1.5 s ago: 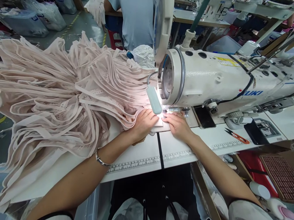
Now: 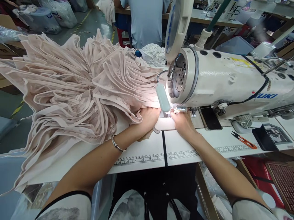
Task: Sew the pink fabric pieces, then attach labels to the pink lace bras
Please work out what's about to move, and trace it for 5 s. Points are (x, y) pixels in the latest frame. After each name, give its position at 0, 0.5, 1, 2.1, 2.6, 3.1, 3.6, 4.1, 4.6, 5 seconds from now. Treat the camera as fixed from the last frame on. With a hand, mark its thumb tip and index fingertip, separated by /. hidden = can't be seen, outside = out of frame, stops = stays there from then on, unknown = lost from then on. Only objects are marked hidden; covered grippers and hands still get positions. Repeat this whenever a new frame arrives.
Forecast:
pink lace bra: (137, 117) (136, 117) (140, 106) (139, 106) (138, 106) hidden hidden hidden hidden hidden
pink lace bra: hidden hidden (132, 121) (134, 121) (134, 121) (140, 124) (134, 123) (140, 126) (140, 127) (140, 124)
right hand: (174, 115)/(168, 116) (177, 117)/(167, 113) (177, 119)/(167, 115) (173, 117)/(167, 113) (186, 109)/(181, 109) (190, 117)/(188, 114) (178, 121)/(175, 120) (180, 119)/(174, 120) (177, 118)/(174, 118) (174, 116)/(174, 117)

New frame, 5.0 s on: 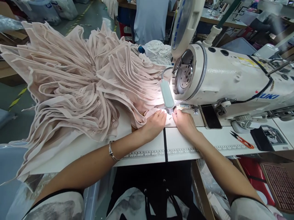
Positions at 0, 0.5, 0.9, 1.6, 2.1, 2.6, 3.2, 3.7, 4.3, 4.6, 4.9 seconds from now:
left hand: (161, 118)/(166, 115) (164, 124)/(171, 120) (166, 123)/(171, 119) (166, 120)/(166, 122) (168, 122)/(171, 117) (168, 121)/(171, 117) (166, 119)/(171, 116) (166, 118)/(170, 115) (160, 113)/(164, 115) (162, 112)/(164, 115) (167, 113)/(163, 115)
right hand: (175, 114)/(175, 115) (175, 116)/(173, 117) (174, 118)/(173, 118) (176, 117)/(169, 113) (176, 116)/(169, 113) (176, 116)/(169, 112) (179, 116)/(169, 113) (176, 117)/(168, 112) (177, 117)/(167, 114) (179, 115)/(169, 112) (174, 116)/(170, 116)

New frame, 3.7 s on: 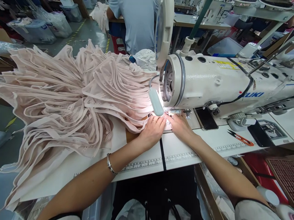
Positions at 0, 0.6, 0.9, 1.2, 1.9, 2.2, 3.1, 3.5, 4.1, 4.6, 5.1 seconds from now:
left hand: (161, 124)/(165, 121) (155, 120)/(159, 121) (157, 118)/(159, 121) (162, 119)/(158, 121) (162, 123)/(160, 125) (160, 123)/(159, 127) (161, 124)/(159, 127) (158, 124)/(160, 123) (155, 125)/(160, 125) (156, 120)/(160, 122) (157, 114)/(161, 116)
right hand: (171, 121)/(163, 117) (172, 121)/(162, 120) (174, 120)/(163, 118) (169, 121)/(165, 121) (169, 122)/(167, 124) (172, 126)/(164, 125) (173, 126)/(163, 124) (173, 124)/(164, 126) (172, 124)/(164, 126) (172, 124)/(164, 122) (173, 122)/(163, 117)

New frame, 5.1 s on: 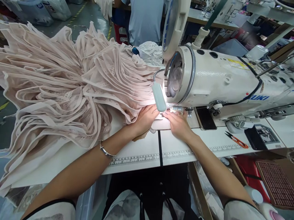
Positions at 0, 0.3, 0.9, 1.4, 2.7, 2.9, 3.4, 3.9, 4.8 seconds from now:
pink lace bra: (131, 119) (133, 119) (132, 120) (134, 116) (134, 108) (134, 108) (135, 107) (135, 103) hidden
pink lace bra: hidden hidden hidden hidden (128, 122) (128, 122) (130, 123) (136, 123) (138, 123)
left hand: (157, 110)/(161, 113) (160, 116)/(156, 119) (150, 115)/(152, 116) unknown
right hand: (173, 120)/(163, 114) (173, 119)/(164, 113) (172, 114)/(166, 110) (174, 116)/(166, 115) (172, 118)/(163, 111) (172, 118)/(163, 111) (170, 115)/(166, 111) (174, 113)/(171, 113) (177, 118)/(172, 117)

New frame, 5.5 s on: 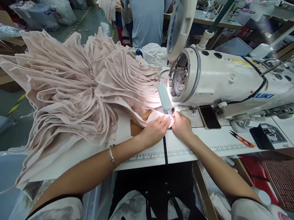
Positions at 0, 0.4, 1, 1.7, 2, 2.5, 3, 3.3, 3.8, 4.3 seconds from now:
pink lace bra: (144, 122) (144, 121) (142, 119) (142, 116) (142, 117) (141, 117) (140, 118) (140, 115) (140, 115) (141, 116)
left hand: (162, 126)/(170, 121) (165, 124)/(170, 120) (166, 123)/(168, 124) (166, 122)/(170, 120) (166, 121)/(170, 119) (166, 120)/(169, 117) (161, 118)/(163, 119) (160, 117)/(164, 117) (163, 119)/(166, 117) (162, 119)/(162, 123)
right hand: (173, 119)/(171, 118) (171, 123)/(169, 119) (173, 118)/(166, 115) (178, 118)/(167, 114) (178, 117)/(168, 113) (175, 117)/(167, 114) (176, 116)/(167, 115) (175, 118)/(167, 116) (174, 118)/(168, 116) (172, 117)/(170, 122)

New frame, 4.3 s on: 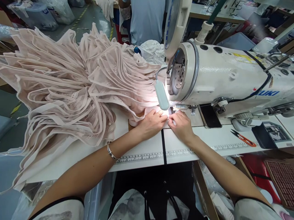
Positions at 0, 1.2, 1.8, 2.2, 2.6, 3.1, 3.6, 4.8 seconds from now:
pink lace bra: (140, 116) (138, 115) (138, 112) (139, 110) (139, 108) (138, 106) (138, 104) (138, 101)
left hand: (161, 118)/(161, 123) (158, 120)/(163, 121) (161, 115)/(164, 118) (161, 114)/(163, 116) (163, 115)/(163, 109) (163, 115)/(161, 109) (165, 116)/(163, 108) (164, 116)/(163, 108)
right hand: (171, 116)/(169, 122) (175, 119)/(167, 122) (175, 119)/(166, 119) (175, 118)/(165, 114) (176, 118)/(166, 112) (176, 115)/(169, 113) (177, 115)/(167, 111) (175, 116)/(166, 110)

